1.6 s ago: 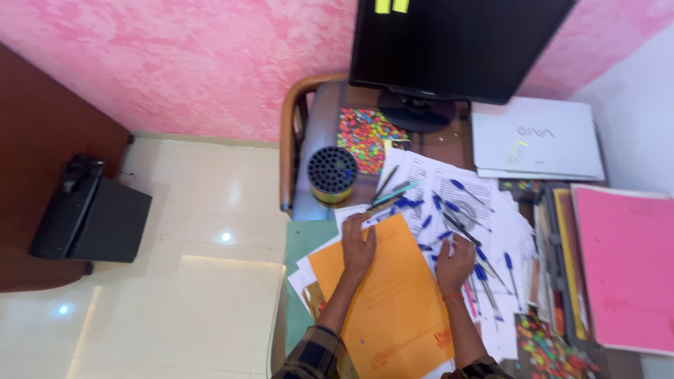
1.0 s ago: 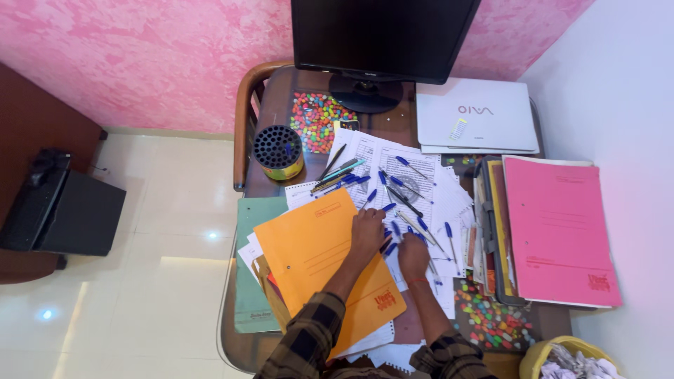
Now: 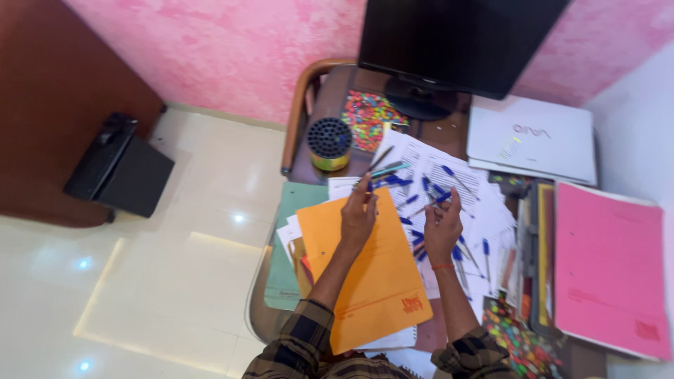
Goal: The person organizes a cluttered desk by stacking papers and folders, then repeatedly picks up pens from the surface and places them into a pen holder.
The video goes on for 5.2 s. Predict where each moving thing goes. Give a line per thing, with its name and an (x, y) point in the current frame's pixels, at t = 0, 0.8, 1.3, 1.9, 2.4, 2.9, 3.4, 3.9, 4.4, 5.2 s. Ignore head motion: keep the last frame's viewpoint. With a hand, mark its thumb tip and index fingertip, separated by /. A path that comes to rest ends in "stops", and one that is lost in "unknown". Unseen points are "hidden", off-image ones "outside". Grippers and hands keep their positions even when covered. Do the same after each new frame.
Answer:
blue capped ballpoint pen: (433, 203) (349, 137) (336, 139) hidden hidden hidden hidden hidden hidden hidden
blue capped ballpoint pen: (370, 191) (307, 151) (319, 144) (330, 136) hidden hidden hidden hidden hidden hidden
blue capped ballpoint pen: (429, 192) (429, 192) (429, 192) (429, 192) (429, 192) (429, 192) (429, 192) (422, 190) (367, 181) (320, 136)
blue capped ballpoint pen: hidden (452, 257) (452, 257) (452, 257) (452, 257) (451, 249) (454, 253) (474, 249) (441, 212) (356, 127)
left hand: (374, 197)/(366, 173) (313, 156)/(302, 138) (323, 150)/(315, 130) (326, 150)/(325, 133) (341, 155)/(333, 134) (417, 230)/(419, 215) (430, 220)/(425, 203) (426, 213)/(420, 183) (375, 200)/(352, 158) (322, 146)/(311, 120)
right hand: (428, 207)/(454, 188) (354, 144)/(361, 127) (364, 163)/(371, 147) (376, 187)/(384, 173) (391, 198)/(400, 186) (441, 253)/(447, 253) (445, 261)/(453, 250) (465, 262)/(498, 240) (431, 217)/(458, 192) (362, 137)/(375, 116)

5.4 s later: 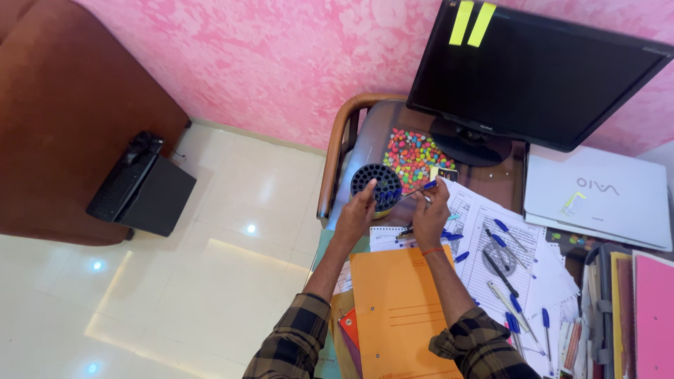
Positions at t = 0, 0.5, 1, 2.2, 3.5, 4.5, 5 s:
blue capped ballpoint pen: (420, 189) (417, 186) (401, 185) hidden hidden hidden hidden
blue capped ballpoint pen: hidden hidden hidden (498, 330) (448, 288) (370, 196) (371, 197)
blue capped ballpoint pen: hidden hidden hidden (511, 332) (486, 291) (441, 212) (441, 206)
left hand: (375, 203)/(370, 179) (373, 210)/(377, 191) (374, 211)/(376, 191) (507, 342)/(509, 316) (447, 278)/(442, 260) (368, 195)/(367, 185) (368, 197)/(368, 187)
right hand: (419, 194)/(439, 177) (416, 191)/(435, 176) (401, 191)/(405, 176) (515, 341)/(521, 333) (484, 288)/(504, 267) (437, 213)/(458, 204) (438, 206)/(459, 198)

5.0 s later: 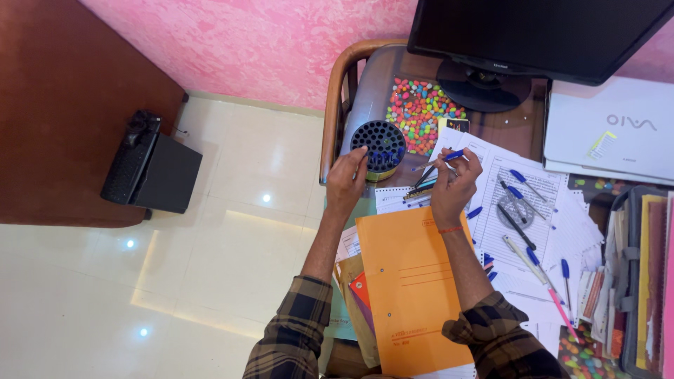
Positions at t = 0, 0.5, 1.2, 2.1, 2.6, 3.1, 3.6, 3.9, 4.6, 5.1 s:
blue capped ballpoint pen: (444, 159) (439, 164) (436, 157) (418, 132) (411, 130) (402, 144) hidden hidden hidden hidden
white pen: (519, 254) (519, 254) (519, 254) (519, 254) (519, 254) (519, 254) (519, 254) (519, 254) (509, 243) (505, 239)
pink pen: (562, 314) (562, 314) (562, 314) (562, 314) (562, 314) (562, 314) (562, 314) (563, 297) hidden hidden
left hand: (365, 158)/(363, 148) (366, 176)/(364, 162) (371, 157)/(368, 149) (374, 157)/(373, 146) (372, 156)/(373, 145) (374, 158)/(372, 144) (381, 184)/(369, 171) (459, 241)/(454, 228) (527, 253)/(507, 226) (511, 253)/(494, 231)
right hand: (441, 160)/(464, 148) (435, 166)/(455, 156) (430, 159)/(454, 148) (419, 135)/(429, 123) (413, 132)/(420, 122) (411, 151)/(404, 136) (492, 247)/(501, 239) (566, 296)/(571, 291) (542, 271)/(539, 263) (533, 275)/(534, 264)

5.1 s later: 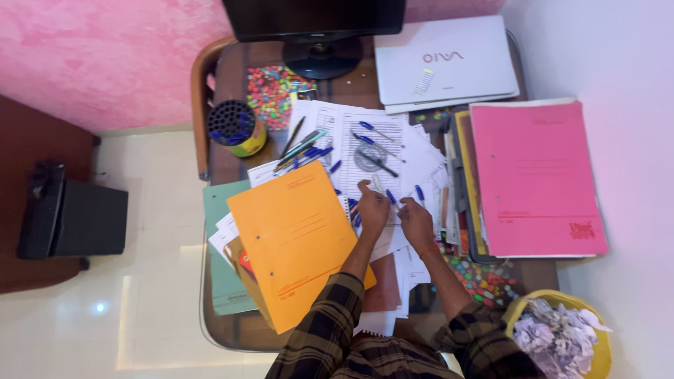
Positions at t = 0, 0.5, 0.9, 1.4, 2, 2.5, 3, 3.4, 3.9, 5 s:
round black and yellow pen holder: (236, 128) (236, 128) (236, 128) (236, 128) (236, 128) (236, 128) (234, 119) (234, 121) (238, 121) (244, 141)
white pen: (378, 187) (395, 194) (386, 199) (239, 162) (200, 114) (217, 120) (217, 123) (219, 127) (226, 129) hidden
blue capped ballpoint pen: (394, 201) (403, 196) (393, 200) (323, 156) (257, 136) (256, 126) (228, 140) (226, 126) (230, 136) hidden
left hand: (385, 198)/(368, 183) (385, 201)/(380, 187) (391, 208)/(375, 178) (254, 171)/(221, 143) (211, 124)/(185, 97) (222, 133)/(211, 109) (219, 140)/(207, 112) (221, 141)/(213, 113) (219, 143)/(209, 109) (240, 164)/(211, 134)
right hand: (404, 212)/(402, 202) (410, 211)/(408, 199) (396, 208)/(395, 201) (321, 159)/(335, 130) (254, 144)/(265, 122) (255, 133)/(267, 116) (231, 145)/(233, 138) (228, 131)/(227, 120) (241, 140)/(236, 132) (275, 171)/(283, 150)

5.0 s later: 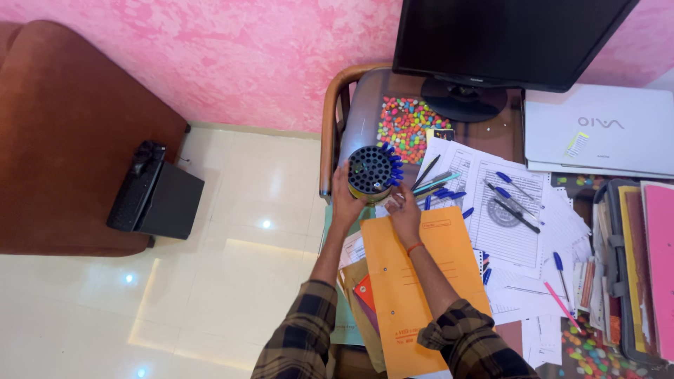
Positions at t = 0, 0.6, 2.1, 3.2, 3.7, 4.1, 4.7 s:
blue capped ballpoint pen: (561, 274) (561, 274) (562, 263) (475, 219) (382, 200) (419, 176) (402, 147)
blue capped ballpoint pen: hidden hidden (477, 250) (462, 243) (377, 204) (354, 179) (360, 150)
left hand: (364, 197)/(346, 164) (376, 206)/(360, 179) (492, 268)/(490, 258) (466, 225)/(454, 196) (377, 202)/(363, 185) (358, 183)/(351, 168) (360, 153)/(357, 141)
right hand: (388, 206)/(400, 186) (389, 190)/(397, 166) (559, 276)/(557, 260) (469, 234)/(483, 198) (380, 214)/(387, 183) (407, 186)/(436, 160) (401, 148)/(407, 141)

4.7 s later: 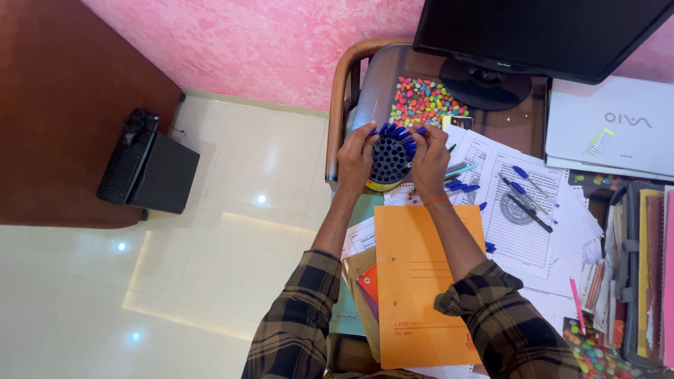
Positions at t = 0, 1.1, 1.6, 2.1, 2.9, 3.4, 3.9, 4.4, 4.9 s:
blue capped ballpoint pen: (419, 133) (397, 135) (407, 138) hidden hidden hidden hidden hidden hidden
blue capped ballpoint pen: (374, 133) (389, 131) (387, 131) hidden hidden hidden hidden hidden hidden
black pen: (530, 213) (530, 213) (530, 213) (530, 213) (524, 206) (558, 245) (549, 218) (415, 149) (392, 134)
grey pen with black tip: (523, 195) (523, 195) (523, 195) (523, 195) (523, 195) (513, 194) (466, 197) (360, 140) (369, 125)
left hand: (374, 136)/(372, 123) (385, 134)/(386, 123) (379, 145)/(388, 130) (431, 175)/(428, 158) (497, 203)/(515, 190) (521, 208)/(519, 203) (461, 197)/(460, 178) (358, 135)/(352, 122) (369, 123)/(366, 112)
right hand: (418, 133)/(425, 126) (399, 148)/(392, 138) (421, 153)/(411, 130) (547, 265)/(546, 253) (531, 221)/(525, 215) (560, 254)/(566, 246) (559, 215)/(576, 206) (414, 146)/(418, 138) (393, 134)/(394, 127)

